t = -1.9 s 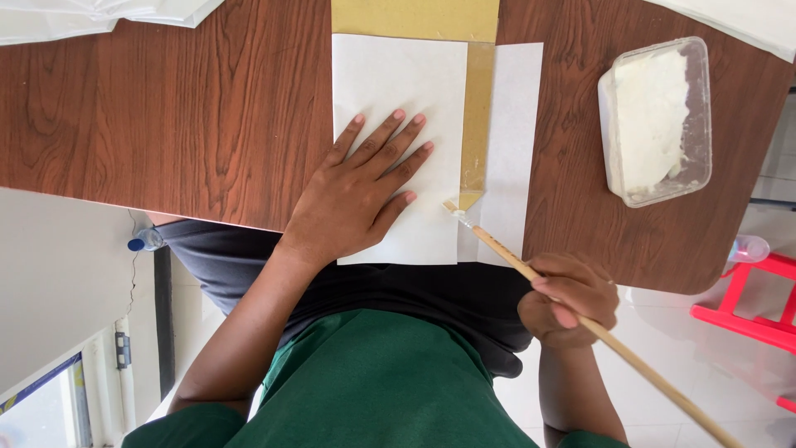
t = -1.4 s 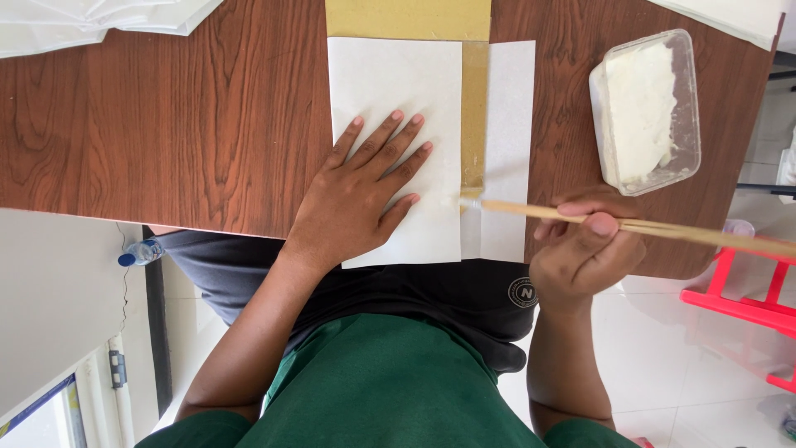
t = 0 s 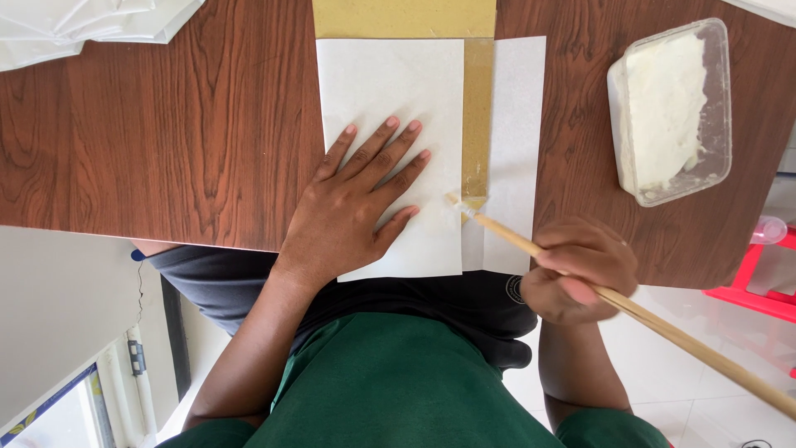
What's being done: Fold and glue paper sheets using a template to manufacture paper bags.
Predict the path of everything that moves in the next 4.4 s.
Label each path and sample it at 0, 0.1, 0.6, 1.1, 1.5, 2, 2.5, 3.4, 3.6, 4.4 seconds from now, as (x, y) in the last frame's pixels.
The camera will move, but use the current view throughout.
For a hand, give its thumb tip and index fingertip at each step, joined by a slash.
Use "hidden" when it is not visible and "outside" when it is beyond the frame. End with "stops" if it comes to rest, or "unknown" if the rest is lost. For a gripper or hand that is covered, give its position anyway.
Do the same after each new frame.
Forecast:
wooden glue brush: (622, 302) (626, 304) (621, 296) (630, 264) (627, 274) (623, 304) (619, 297) (618, 336) (625, 292) (624, 281)
right hand: (587, 300)/(549, 262) (576, 293)/(536, 260) (569, 289)/(527, 265) (621, 272)/(599, 258) (579, 276)/(538, 257) (563, 302)/(527, 287) (577, 300)/(536, 274) (566, 321)/(529, 289) (555, 296)/(521, 289) (601, 280)/(572, 252)

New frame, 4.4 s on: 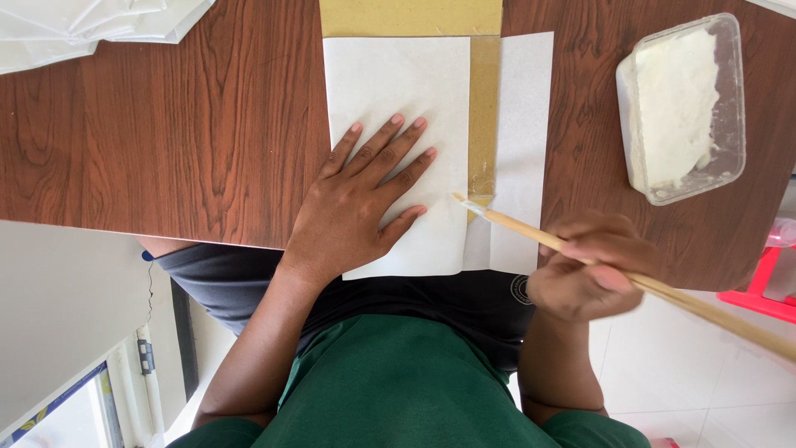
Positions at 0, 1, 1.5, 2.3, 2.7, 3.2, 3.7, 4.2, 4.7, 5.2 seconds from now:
wooden glue brush: (634, 279) (668, 234) outside (724, 133) stops
white paper sheet folded into a bag: (433, 156) (433, 156) (433, 156) (433, 156) (424, 174) (416, 178) (409, 170) stops
yellow cardboard template: (412, 20) (412, 20) (412, 20) (412, 20) (412, 20) outside outside stops
left hand: (427, 201)/(434, 150) (426, 204)/(436, 153) (442, 209)/(458, 154) (435, 213)/(454, 156) (420, 206)/(434, 155) (412, 125)/(433, 70) (417, 113)/(433, 66) (418, 112)/(432, 66) (419, 115)/(433, 68) (423, 120)/(447, 64)
right hand: (610, 278)/(580, 249) (652, 243)/(603, 234) outside outside (537, 222)/(540, 218) (495, 141)/(513, 156) (474, 112)/(486, 132) (468, 111)/(481, 131) (465, 110)/(480, 130) (463, 155)/(475, 97)

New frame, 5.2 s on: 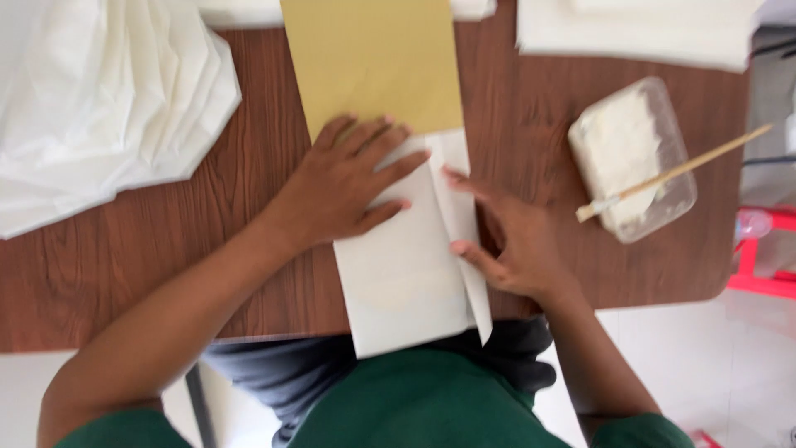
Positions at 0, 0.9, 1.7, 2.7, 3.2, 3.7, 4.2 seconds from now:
white paper sheet folded into a bag: (405, 243) (413, 233) (412, 246) (420, 263) (417, 269) (412, 274) (401, 276)
yellow cardboard template: (379, 100) (379, 100) (379, 100) (391, 111) (389, 111) (386, 114) (379, 107)
left hand: (411, 202)/(424, 153) (429, 237)/(434, 140) (427, 241)/(426, 141) (435, 350)/(437, 277) (401, 352)/(396, 327) (383, 353)/(387, 333) (359, 334)/(382, 315)
right hand: (453, 237)/(454, 183) (477, 308)/(474, 319) (455, 240)/(452, 191) (506, 297)/(499, 280) (504, 287)/(497, 279) stops

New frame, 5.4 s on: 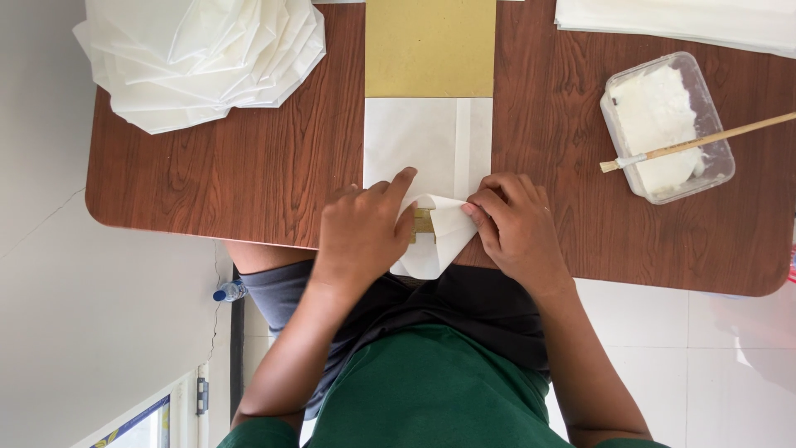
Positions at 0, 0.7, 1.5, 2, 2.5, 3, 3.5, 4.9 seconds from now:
white paper sheet folded into a bag: (427, 180) (425, 166) stops
left hand: (407, 209)/(411, 174) (417, 170)/(412, 172) (420, 155)/(416, 151) (408, 162)/(417, 157) (402, 181)/(420, 157) (398, 179)/(421, 147) (398, 176)/(416, 148) (388, 186)/(391, 182)
right hand: (469, 204)/(472, 208) (438, 169)/(441, 177) (431, 158)/(438, 157) (437, 155)/(446, 155) (457, 145)/(465, 115) (409, 221)/(410, 157) (413, 301)/(390, 270) (457, 184)/(450, 191)

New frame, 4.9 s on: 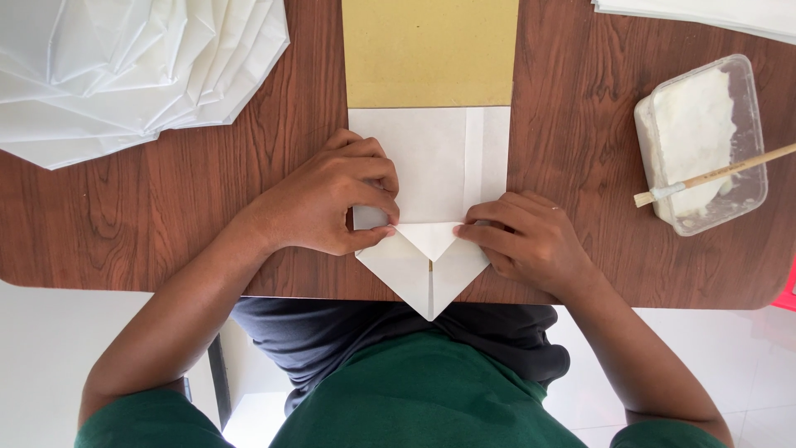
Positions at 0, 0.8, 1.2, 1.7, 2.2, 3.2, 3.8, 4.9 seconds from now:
white paper sheet folded into a bag: (430, 202) (431, 203) (432, 204) (433, 206) (432, 214) (426, 221) (425, 222) (425, 201)
left hand: (388, 230)/(391, 226) (389, 233)/(395, 228) (397, 227)/(394, 224) (406, 239)/(410, 161) (404, 243)/(409, 156) (406, 325)/(418, 282) (415, 310)/(441, 267) (410, 293)/(409, 288)
right hand: (471, 224)/(463, 233) (448, 248)/(446, 259) (449, 261)/(436, 264) (467, 265)/(463, 239) (422, 320)/(421, 246) (446, 308)/(442, 303) (433, 315)/(425, 313) (452, 289)/(453, 278)

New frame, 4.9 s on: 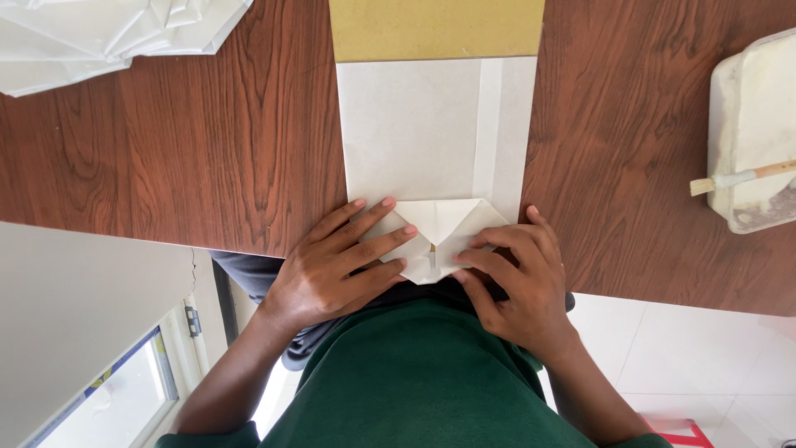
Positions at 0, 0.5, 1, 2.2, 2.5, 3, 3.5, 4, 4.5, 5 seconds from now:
white paper sheet folded into a bag: (435, 168) (438, 174) (436, 171) (436, 167) (435, 166) (431, 165) (431, 168) (434, 171) (431, 178) (431, 187)
left hand: (408, 270)/(408, 265) (406, 266)/(414, 259) (420, 269)/(430, 257) (429, 271)/(421, 257) (440, 250)/(422, 252) (425, 235)/(421, 238) (426, 243)/(434, 240) (402, 278)/(430, 236) (412, 256)/(432, 246) (409, 264)/(431, 228)
right hand: (455, 268)/(458, 257) (439, 278)/(432, 279) (445, 264)/(439, 271) (457, 262)/(468, 261) (460, 250)/(469, 251) (451, 237)/(469, 248) (448, 234)/(472, 253) (455, 252)/(480, 235) (471, 229)/(475, 222) (439, 296)/(468, 229)

